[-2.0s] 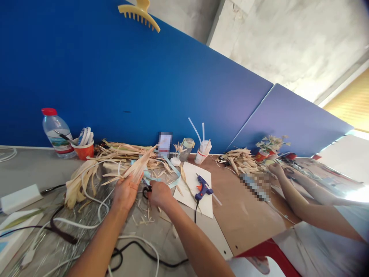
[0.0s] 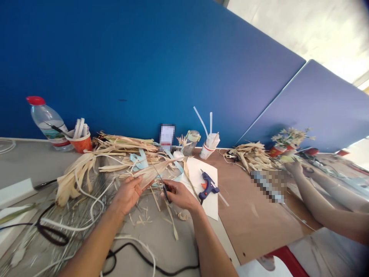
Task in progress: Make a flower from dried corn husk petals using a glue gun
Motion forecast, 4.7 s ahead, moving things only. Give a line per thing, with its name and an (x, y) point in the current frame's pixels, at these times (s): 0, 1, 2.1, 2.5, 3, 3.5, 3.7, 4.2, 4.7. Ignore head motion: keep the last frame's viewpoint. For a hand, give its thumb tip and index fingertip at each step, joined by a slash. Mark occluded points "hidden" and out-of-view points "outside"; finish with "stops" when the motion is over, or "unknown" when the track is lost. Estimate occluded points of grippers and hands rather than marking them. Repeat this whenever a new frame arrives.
black-handled scissors: (164, 188) (164, 188) (166, 188) (165, 187) (166, 188) (170, 179) (171, 181) (168, 183) (174, 174)
dried corn husk piece: (151, 173) (151, 174) (154, 172) (153, 174) (155, 175) (152, 177) (152, 177) (143, 167) (157, 177)
left hand: (145, 175)/(146, 169) (145, 175)/(146, 171) (145, 175)/(146, 169) (147, 176)/(147, 173) (149, 179)/(151, 173) (147, 176)/(149, 169) (148, 176)/(150, 170) (143, 171)/(144, 172) (155, 180)/(153, 188)
right hand: (164, 194)/(159, 191) (164, 195)/(161, 194) (166, 193)/(163, 193) (164, 194)/(159, 187) (165, 192)/(160, 188) (169, 185)/(169, 175) (169, 186)/(172, 173) (167, 185)/(167, 177) (167, 178)/(169, 170)

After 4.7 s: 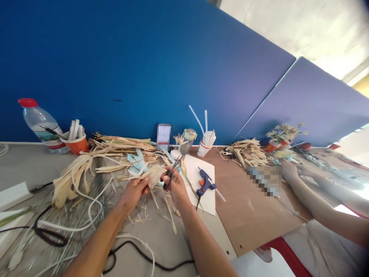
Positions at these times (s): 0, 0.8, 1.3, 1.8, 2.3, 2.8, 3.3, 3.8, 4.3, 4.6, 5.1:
black-handled scissors: (171, 172) (177, 172) (174, 172) (173, 175) (171, 178) (174, 176) (172, 176) (175, 176) (163, 192) (161, 196) (158, 196)
dried corn husk piece: (155, 175) (161, 174) (157, 179) (158, 181) (157, 177) (159, 179) (158, 177) (155, 174) (139, 170) (139, 170) (136, 168)
left hand: (152, 178)/(150, 187) (155, 181)/(155, 185) (155, 180)/(151, 187) (158, 185)/(157, 186) (160, 184)/(160, 186) (159, 183)/(157, 186) (156, 179)/(152, 185) (150, 177)/(147, 182) (138, 172)/(138, 173) stops
right hand: (164, 176)/(166, 169) (172, 172)/(176, 169) (164, 176)/(168, 169) (164, 178)/(169, 174) (163, 179)/(168, 176) (165, 177)/(169, 174) (164, 178)/(169, 174) (167, 177)/(170, 173) (166, 203)/(160, 200) (160, 206)/(159, 204) (152, 206)/(153, 201)

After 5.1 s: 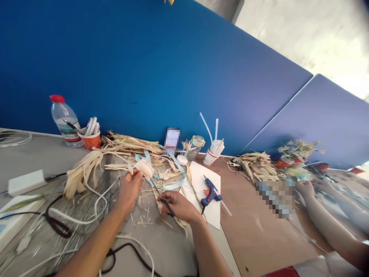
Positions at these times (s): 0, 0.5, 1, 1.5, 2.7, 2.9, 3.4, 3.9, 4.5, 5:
black-handled scissors: (163, 199) (157, 198) stops
right hand: (156, 208)/(158, 203) (150, 204)/(153, 199) (150, 205)/(153, 199) (150, 203)/(153, 198) (150, 199)/(151, 196) (150, 197)/(151, 195) (151, 194)/(151, 193) (151, 196)/(151, 194) (151, 196)/(151, 194) (149, 200)/(151, 196)

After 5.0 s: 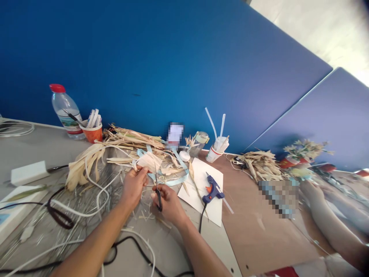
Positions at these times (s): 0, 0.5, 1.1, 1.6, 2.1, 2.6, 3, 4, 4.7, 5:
dried corn husk piece: (149, 162) (148, 163) (146, 165) (148, 167) (147, 168) (151, 171) (152, 173) (151, 174) (152, 166) (154, 169)
right hand: (151, 195)/(152, 191) (151, 196)/(152, 193) (152, 202)/(153, 197) (151, 203)/(152, 198) (149, 203)/(152, 197) (150, 202)/(152, 195) (150, 200)/(152, 195) (150, 199)/(153, 195) (155, 200)/(155, 197) (154, 200)/(155, 195)

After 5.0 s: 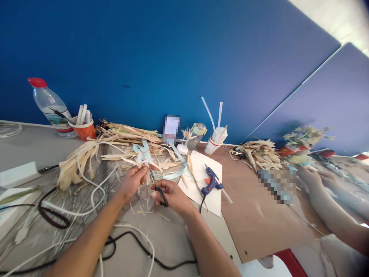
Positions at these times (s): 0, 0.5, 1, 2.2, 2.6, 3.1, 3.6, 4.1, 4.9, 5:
black-handled scissors: (158, 189) (160, 188) (158, 187) (177, 181) (174, 180) (190, 173) stops
dried corn husk piece: (150, 165) (154, 168) (154, 168) (189, 161) (178, 165) (160, 173) (174, 168) (162, 177) (176, 170) (176, 169)
partly made corn husk flower: (139, 161) (143, 164) (144, 164) (137, 162) (140, 162) (149, 170) (153, 177) (156, 177) stops
left hand: (148, 166)/(154, 170) (154, 170)/(157, 175) (154, 171)/(151, 179) (149, 166)/(150, 172) (150, 167)/(150, 174) (158, 173)/(158, 180) (156, 178)/(162, 177) (154, 179)/(159, 179) (160, 176)/(162, 175) (159, 177)/(161, 175)
right hand: (150, 195)/(152, 191) (151, 191)/(154, 186) (150, 191)/(153, 187) (178, 180)/(184, 165) (176, 182)/(174, 170) (159, 181)/(156, 174) (174, 170)/(171, 174) (166, 181)/(164, 184) (177, 173)/(175, 177) (179, 173)/(175, 175)

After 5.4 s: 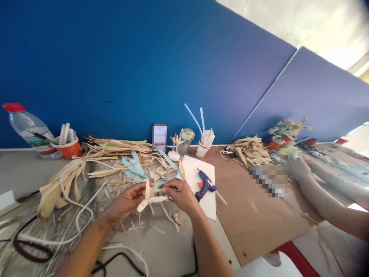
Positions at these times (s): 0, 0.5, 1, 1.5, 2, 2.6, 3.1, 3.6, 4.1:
dried corn husk piece: (158, 190) (158, 201) (157, 200) (166, 184) (157, 192) (156, 190) (159, 188) stops
partly made corn husk flower: (148, 199) (153, 209) (152, 202) (149, 193) (150, 199) (149, 197) (151, 195) (152, 193) (154, 194)
left hand: (148, 199)/(153, 187) (151, 211)/(157, 201) (152, 202)/(151, 202) (150, 194)/(149, 193) (152, 197)/(152, 197) (151, 196)/(152, 196) (153, 196)/(154, 193) (153, 195)/(155, 190) (152, 198)/(154, 195)
right hand: (165, 189)/(160, 192) (163, 199)/(160, 203) (162, 201)/(162, 204) (177, 176)/(172, 183) (160, 190)/(159, 194) (162, 187)/(164, 191) (163, 185)/(166, 192) (163, 184)/(164, 190) (162, 185)/(161, 190)

